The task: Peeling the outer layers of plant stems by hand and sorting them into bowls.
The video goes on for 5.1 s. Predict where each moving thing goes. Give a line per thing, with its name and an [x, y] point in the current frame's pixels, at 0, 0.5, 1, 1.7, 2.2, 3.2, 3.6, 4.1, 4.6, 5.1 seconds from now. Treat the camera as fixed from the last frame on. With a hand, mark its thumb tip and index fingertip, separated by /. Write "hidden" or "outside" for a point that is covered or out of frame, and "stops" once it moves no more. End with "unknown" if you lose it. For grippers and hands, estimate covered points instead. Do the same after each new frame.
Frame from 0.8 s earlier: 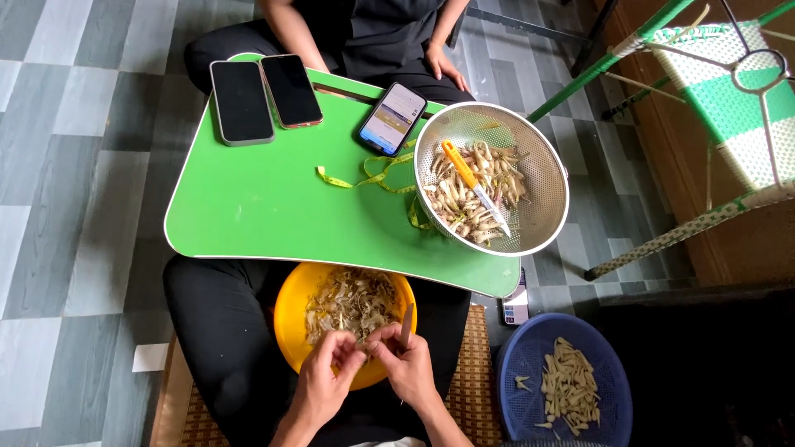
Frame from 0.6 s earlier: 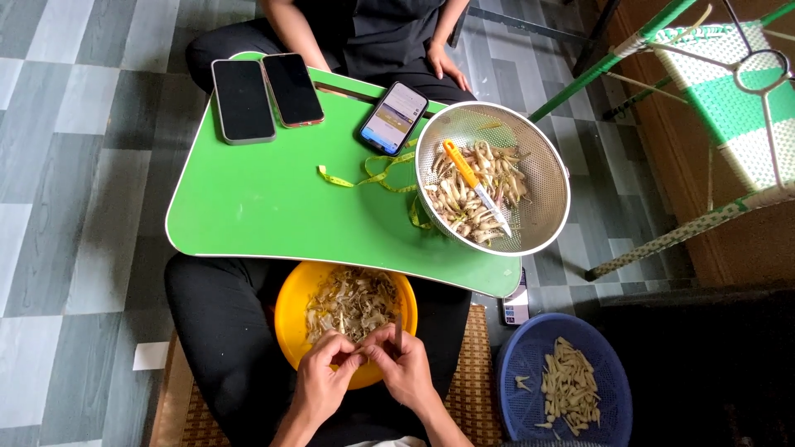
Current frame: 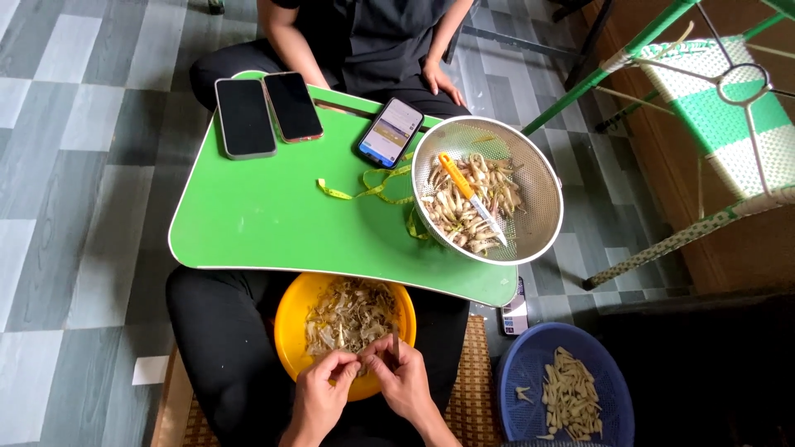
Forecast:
yellow-handled knife with gray blade: [396, 355] [394, 354] [393, 354] [401, 346] [403, 347] [389, 360] [418, 348] [398, 360] [382, 354] [356, 355]
small white plant stem bulb: [360, 364] [360, 362] [355, 362] [356, 362] [360, 355] [364, 365] [385, 339] [369, 341] [342, 338] [348, 352]
left hand: [356, 365]/[356, 364] [357, 366]/[354, 364] [355, 372]/[347, 372] [343, 371]/[337, 373] [350, 354]/[353, 351] [357, 364]/[353, 372] [345, 364]/[340, 375] [363, 350]/[369, 336] [340, 341]/[347, 334] [344, 351]/[347, 351]
right hand: [364, 353]/[362, 360] [366, 353]/[366, 358] [359, 360]/[359, 363] [364, 353]/[367, 356] [369, 350]/[371, 350] [371, 355]/[368, 361] [391, 337]/[391, 344] [375, 342]/[380, 353] [394, 348]/[371, 333] [365, 366]/[355, 335]

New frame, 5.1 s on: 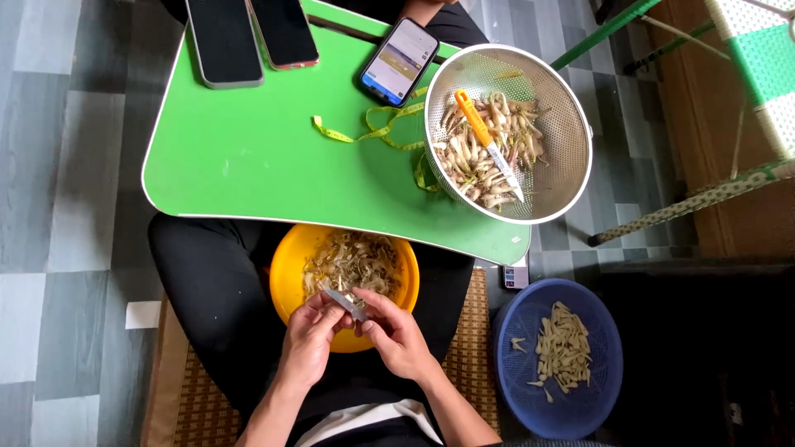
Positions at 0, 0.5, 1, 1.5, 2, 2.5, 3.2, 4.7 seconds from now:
yellow-handled knife with gray blade: [355, 312] [356, 314] [352, 308] [364, 308] [377, 309] [389, 309] [356, 319] [369, 297]
small white plant stem bulb: [347, 307] [347, 306] [350, 310] [351, 308] [326, 297] [353, 322] [347, 310] hidden
left hand: [343, 306]/[345, 305] [343, 308]/[339, 304] [349, 310]/[348, 308] [350, 311]/[348, 307] [340, 309]/[329, 291] [366, 323]/[362, 314] [348, 312]/[348, 308] [359, 309]/[364, 306]
right hand: [365, 323]/[355, 291] [362, 325]/[353, 296] [365, 322]/[355, 305] [370, 305]/[373, 300] [382, 306]/[378, 286] [364, 310]/[371, 319] [370, 326]/[356, 301] [381, 310]/[375, 303]

